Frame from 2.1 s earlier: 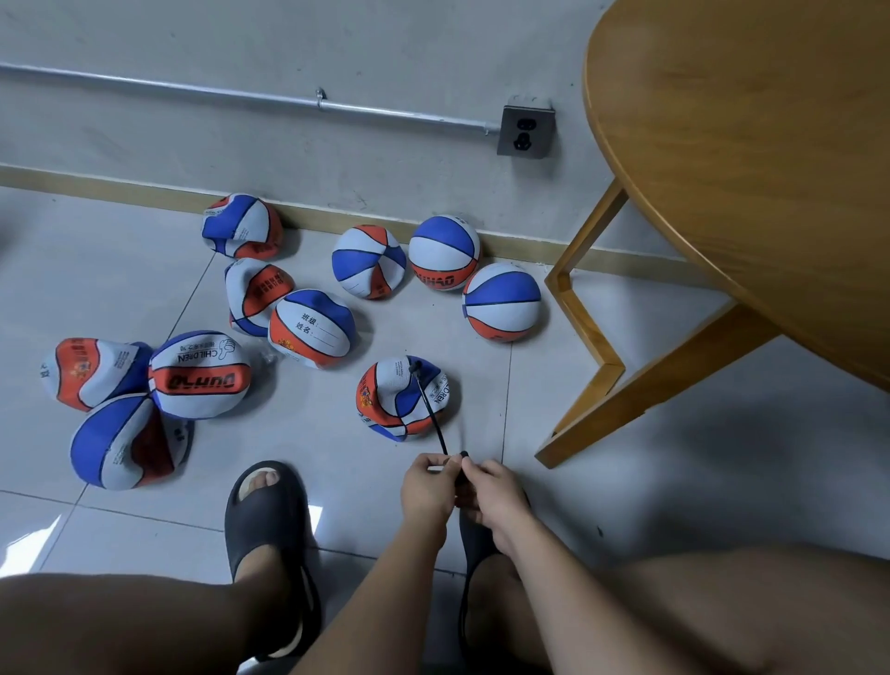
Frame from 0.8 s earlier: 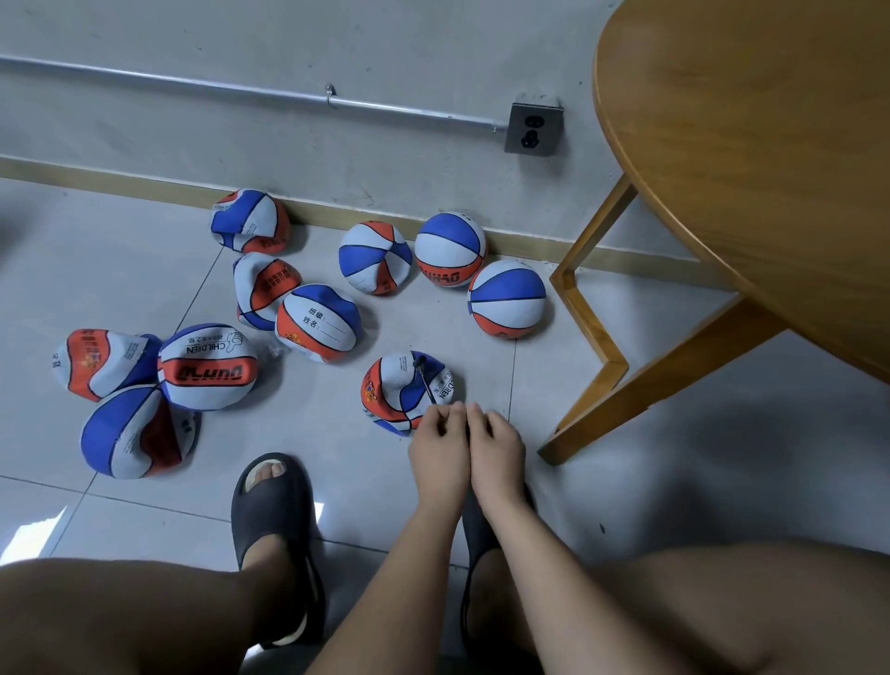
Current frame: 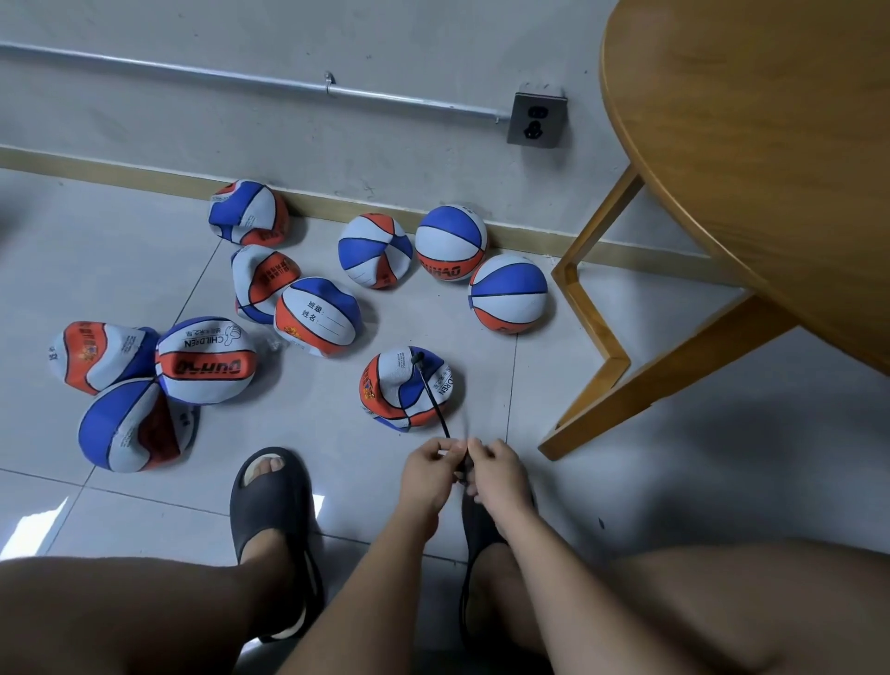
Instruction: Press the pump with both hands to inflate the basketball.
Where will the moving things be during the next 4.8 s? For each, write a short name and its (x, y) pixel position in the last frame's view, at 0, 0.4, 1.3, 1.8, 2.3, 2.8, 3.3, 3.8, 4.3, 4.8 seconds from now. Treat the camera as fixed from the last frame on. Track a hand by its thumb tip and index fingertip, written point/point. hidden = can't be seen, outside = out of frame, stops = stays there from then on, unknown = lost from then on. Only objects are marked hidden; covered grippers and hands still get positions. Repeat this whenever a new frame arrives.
black air pump with hose: (464, 466) (462, 443) (461, 431) (461, 466) (461, 433) (464, 467) (460, 429) (463, 467) (458, 422) (460, 462)
left hand: (461, 446)/(464, 456) (461, 412)/(464, 420) (460, 389)/(459, 400) (457, 447)/(459, 458) (460, 393)/(466, 406) (460, 446)/(456, 462) (459, 388)/(456, 402) (456, 450)/(458, 462) (456, 379)/(455, 392) (453, 444)/(458, 453)
right hand: (472, 440)/(473, 466) (467, 409)/(470, 431) (469, 385)/(478, 414) (464, 448)/(466, 472) (472, 388)/(480, 420) (468, 448)/(473, 473) (471, 382)/(484, 417) (466, 448)/(472, 478) (467, 377)/(480, 410) (462, 441)/(468, 471)

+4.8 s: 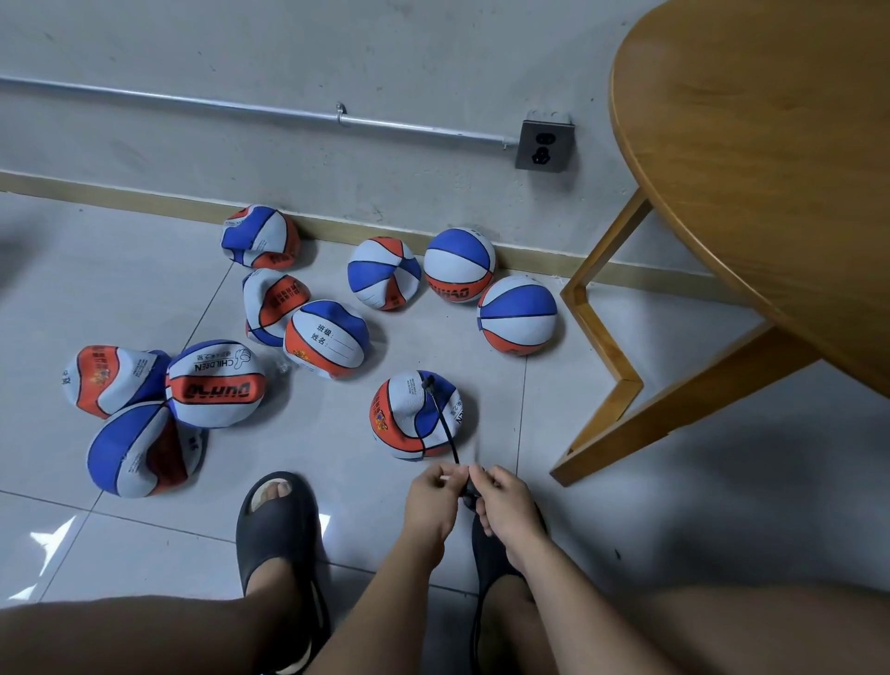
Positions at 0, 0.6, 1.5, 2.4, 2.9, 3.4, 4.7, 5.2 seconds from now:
black air pump with hose: (470, 490) (471, 453) (471, 466) (472, 490) (470, 462) (471, 495) (474, 483) (475, 483)
left hand: (463, 472)/(468, 481) (474, 410)/(471, 426) (468, 437)/(472, 448) (467, 469)/(473, 480) (465, 425)/(462, 451) (466, 474)/(471, 493) (467, 442)/(462, 465) (466, 441)/(463, 465)
right hand: (472, 468)/(479, 499) (474, 409)/(492, 441) (476, 425)/(485, 459) (475, 459)/(480, 488) (473, 425)/(484, 461) (475, 469)/(473, 500) (479, 439)/(480, 471) (477, 438)/(475, 471)

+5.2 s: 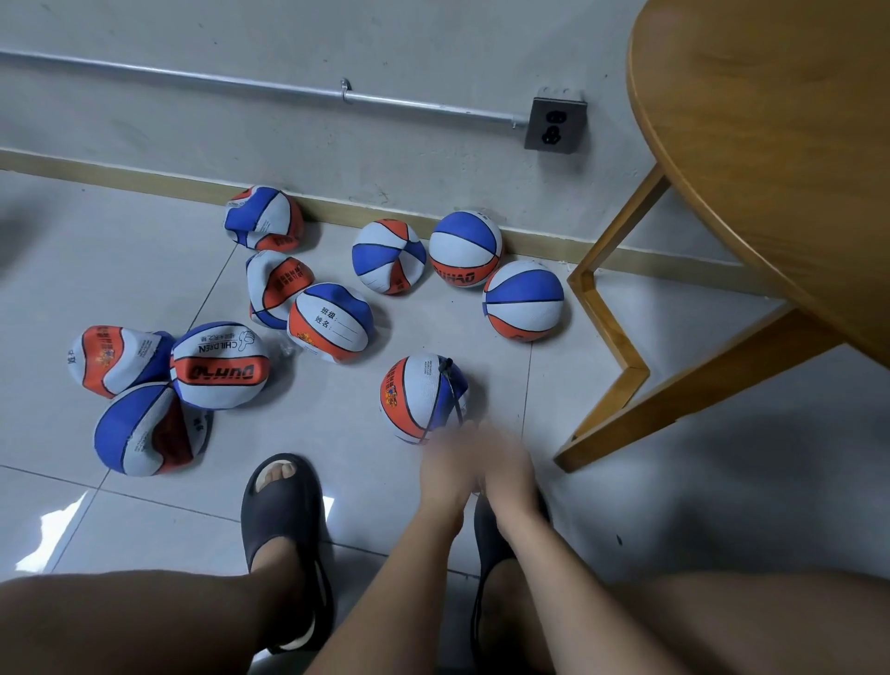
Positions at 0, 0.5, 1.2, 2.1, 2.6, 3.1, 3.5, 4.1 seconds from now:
black air pump with hose: (478, 468) (478, 465) (474, 470) (476, 456) (475, 475) (478, 448) (477, 483) (475, 442)
left hand: (470, 426)/(467, 450) (471, 437)/(475, 468) (467, 445)/(470, 472) (469, 425)/(467, 452) (468, 449)/(470, 479) (470, 414)/(463, 448) (468, 458)/(467, 488) (470, 403)/(464, 432)
right hand: (481, 423)/(479, 456) (482, 431)/(478, 461) (480, 442)/(474, 473) (479, 424)/(479, 454) (479, 448)/(473, 471) (485, 414)/(489, 449) (479, 456)/(475, 485) (483, 402)/(489, 437)

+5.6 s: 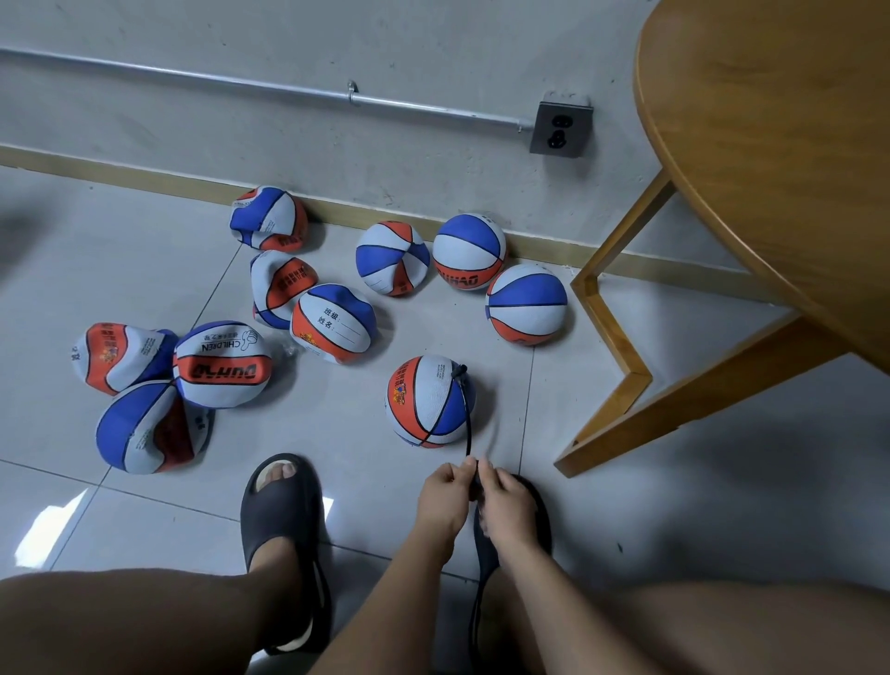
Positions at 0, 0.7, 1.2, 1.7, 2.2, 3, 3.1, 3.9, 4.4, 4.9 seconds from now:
black air pump with hose: (476, 483) (479, 459) (485, 490) (487, 455) (480, 490) (482, 472) (481, 482) (485, 457) (483, 482) (488, 453)
left hand: (470, 459)/(473, 489) (476, 411)/(469, 444) (479, 461)/(476, 496) (481, 421)/(472, 452) (473, 463)/(469, 495) (473, 436)/(475, 464) (474, 449)/(474, 478) (479, 420)/(481, 449) (476, 452)/(470, 484) (482, 415)/(480, 446)
right hand: (481, 457)/(468, 484) (490, 413)/(468, 441) (492, 462)/(481, 491) (499, 420)/(488, 446) (492, 459)/(484, 488) (490, 434)/(488, 466) (491, 446)/(489, 480) (494, 416)/(492, 448) (490, 451)/(483, 480) (499, 412)/(492, 441)

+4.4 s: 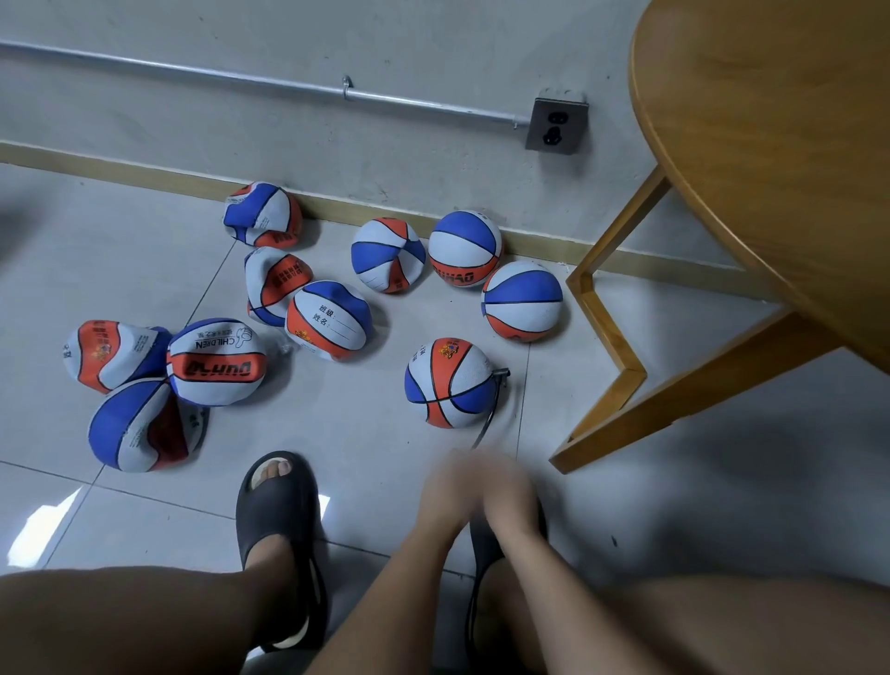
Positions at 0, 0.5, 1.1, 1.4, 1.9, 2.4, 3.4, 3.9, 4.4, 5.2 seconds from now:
black air pump with hose: (478, 479) (483, 450) (481, 475) (479, 446) (480, 476) (477, 447) (476, 444) (477, 470) (475, 446) (474, 475)
left hand: (472, 449)/(465, 480) (478, 411)/(475, 442) (474, 445)/(468, 475) (475, 395)/(474, 425) (476, 448)/(468, 480) (472, 398)/(468, 428) (469, 396)/(464, 430) (471, 442)/(464, 475) (472, 401)/(467, 435) (485, 451)/(469, 470)
right hand: (486, 448)/(478, 476) (495, 408)/(487, 437) (489, 439)/(478, 461) (495, 390)/(490, 425) (489, 447)/(475, 472) (491, 393)/(487, 429) (490, 391)/(484, 428) (482, 440)/(468, 460) (488, 398)/(480, 431) (494, 450)/(478, 477)

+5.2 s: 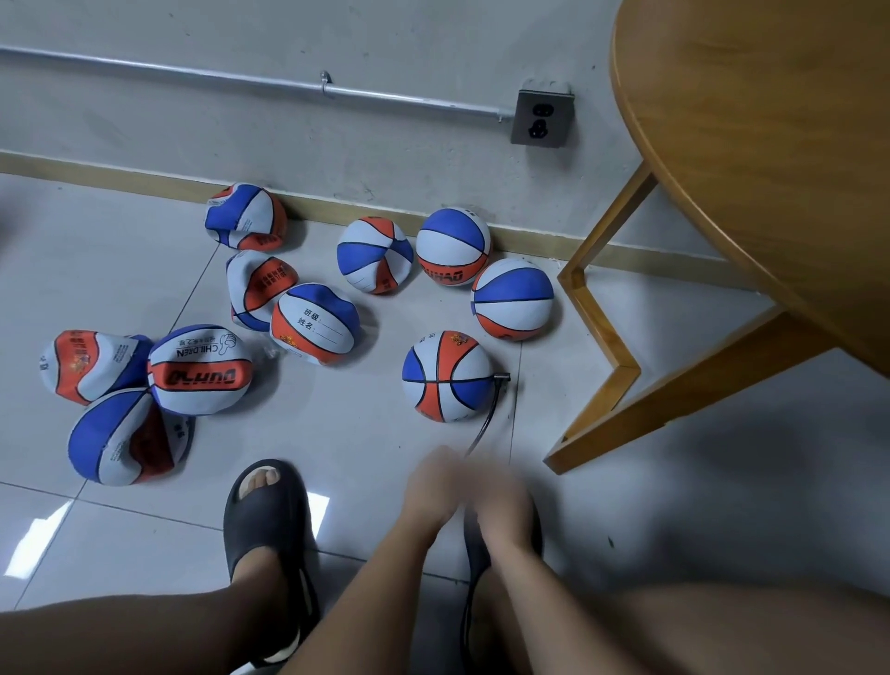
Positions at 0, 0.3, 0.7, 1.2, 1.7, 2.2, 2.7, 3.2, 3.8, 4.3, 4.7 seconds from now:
black air pump with hose: (466, 480) (467, 469) (462, 460) (464, 460) (466, 457) (470, 469) (459, 456) (462, 463) (463, 474) (463, 441) (464, 471)
left hand: (476, 455)/(461, 475) (459, 408)/(433, 338) (463, 410)/(451, 343) (449, 394)/(431, 388) (462, 436)/(462, 464) (466, 453)/(458, 472) (457, 424)/(457, 452) (461, 433)/(453, 462) (458, 450)/(453, 479) (460, 390)/(453, 423) (459, 444)/(456, 475)
right hand: (485, 454)/(470, 482) (481, 447)/(473, 487) (476, 437)/(477, 477) (482, 430)/(480, 474) (481, 424)/(479, 462) (479, 441)/(468, 466) (464, 424)/(461, 458) (468, 430)/(463, 461) (468, 448)/(459, 473) (476, 391)/(474, 430) (468, 444)/(462, 477)

